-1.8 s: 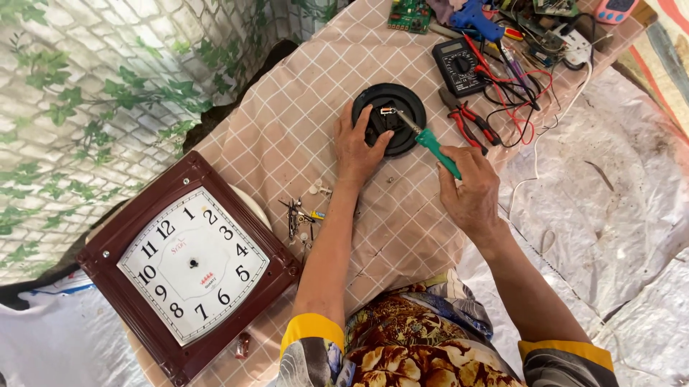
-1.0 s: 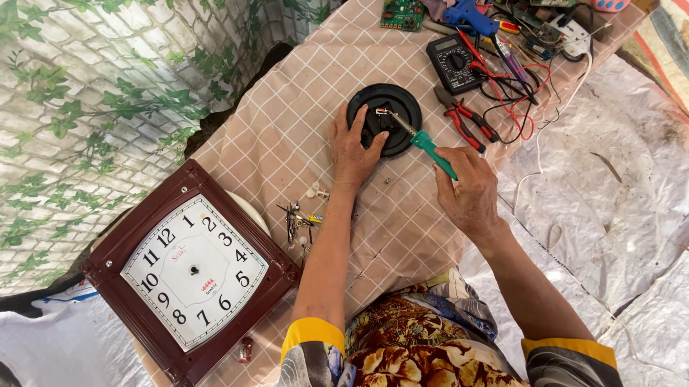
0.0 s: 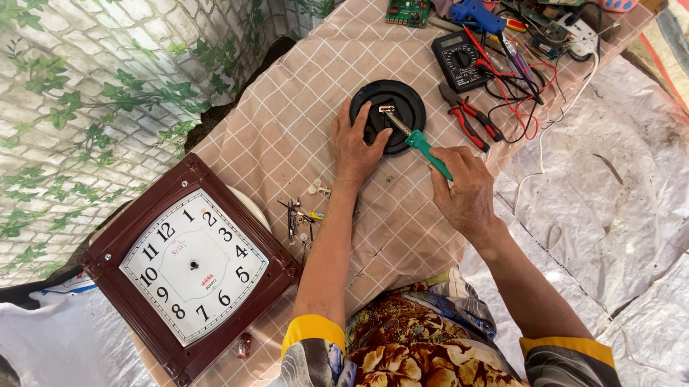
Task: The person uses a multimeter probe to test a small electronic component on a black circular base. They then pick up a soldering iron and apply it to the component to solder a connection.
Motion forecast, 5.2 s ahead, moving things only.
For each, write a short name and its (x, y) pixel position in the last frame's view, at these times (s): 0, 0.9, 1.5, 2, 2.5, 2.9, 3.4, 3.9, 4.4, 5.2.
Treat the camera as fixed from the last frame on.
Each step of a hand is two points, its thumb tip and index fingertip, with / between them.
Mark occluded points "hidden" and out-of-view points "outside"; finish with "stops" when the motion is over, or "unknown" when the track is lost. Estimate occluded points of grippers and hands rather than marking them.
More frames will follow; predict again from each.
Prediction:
green-handled soldering iron: (419, 142) (417, 143) (429, 143) stops
right hand: (432, 163)/(429, 152) (430, 164)/(428, 152) (442, 166)/(441, 154) (443, 163)/(442, 151) (441, 160)/(441, 149) (441, 159)/(439, 147) (442, 159)/(439, 148) (450, 159)/(451, 148) (452, 159)/(454, 148) (446, 159)/(446, 148)

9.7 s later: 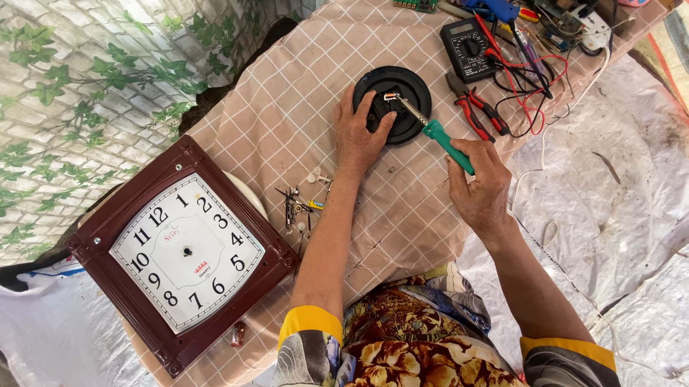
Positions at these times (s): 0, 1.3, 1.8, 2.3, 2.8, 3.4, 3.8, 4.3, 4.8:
green-handled soldering iron: (435, 131) (429, 131) (427, 132) (426, 129) (427, 126) (438, 117) (514, 22) outside outside
right hand: (451, 154)/(450, 142) (444, 154)/(443, 143) (442, 154)/(441, 143) (441, 151)/(439, 140) (442, 148)/(440, 135) (457, 137)/(457, 125) (528, 50)/(529, 28) (533, 24)/outside (542, 7)/outside

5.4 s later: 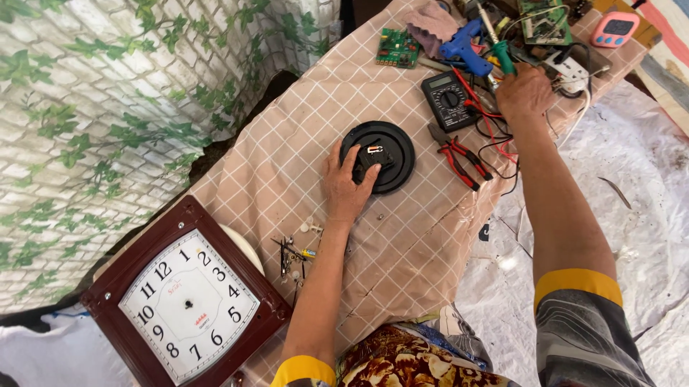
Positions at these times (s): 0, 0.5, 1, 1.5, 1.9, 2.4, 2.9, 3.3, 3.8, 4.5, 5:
small translucent gray plastic cover: hidden hidden hidden (342, 254) (342, 254) (342, 254) (342, 254) (342, 254) (342, 254) (353, 245) (354, 246)
left hand: (376, 166)/(359, 147) (381, 170)/(357, 149) (377, 168)/(356, 145) (367, 171)/(344, 144) (343, 173)/(323, 155) (336, 201)/(327, 185) (346, 227)/(340, 213) (346, 229)/(346, 217) (298, 260)/(300, 245) (339, 289)/(334, 276) (335, 291)/(331, 278)
right hand: (512, 74)/(515, 70) (426, 156)/(423, 140) (406, 166)/(406, 147) (400, 193)/(400, 175) (349, 263)/(343, 247) (384, 233)/(381, 224) (391, 220)/(386, 218) (400, 192)/(393, 189) (369, 241)/(365, 233) (359, 264)/(350, 242) (317, 259)/(307, 252)

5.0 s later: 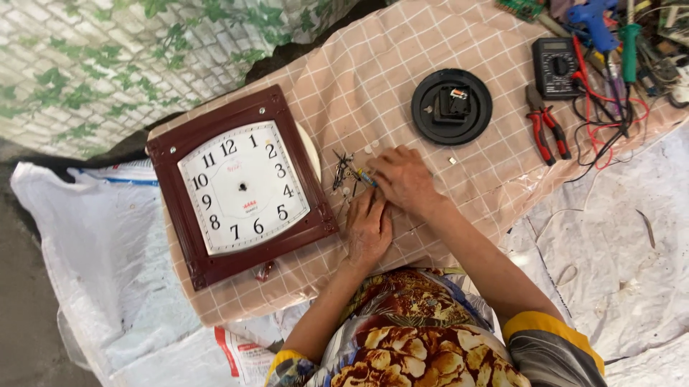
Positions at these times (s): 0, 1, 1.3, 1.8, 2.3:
right hand: (376, 176)/(370, 166) (462, 104)/(465, 94) (456, 106)/(463, 95) (462, 104)/(468, 103) (454, 105)/(466, 102)

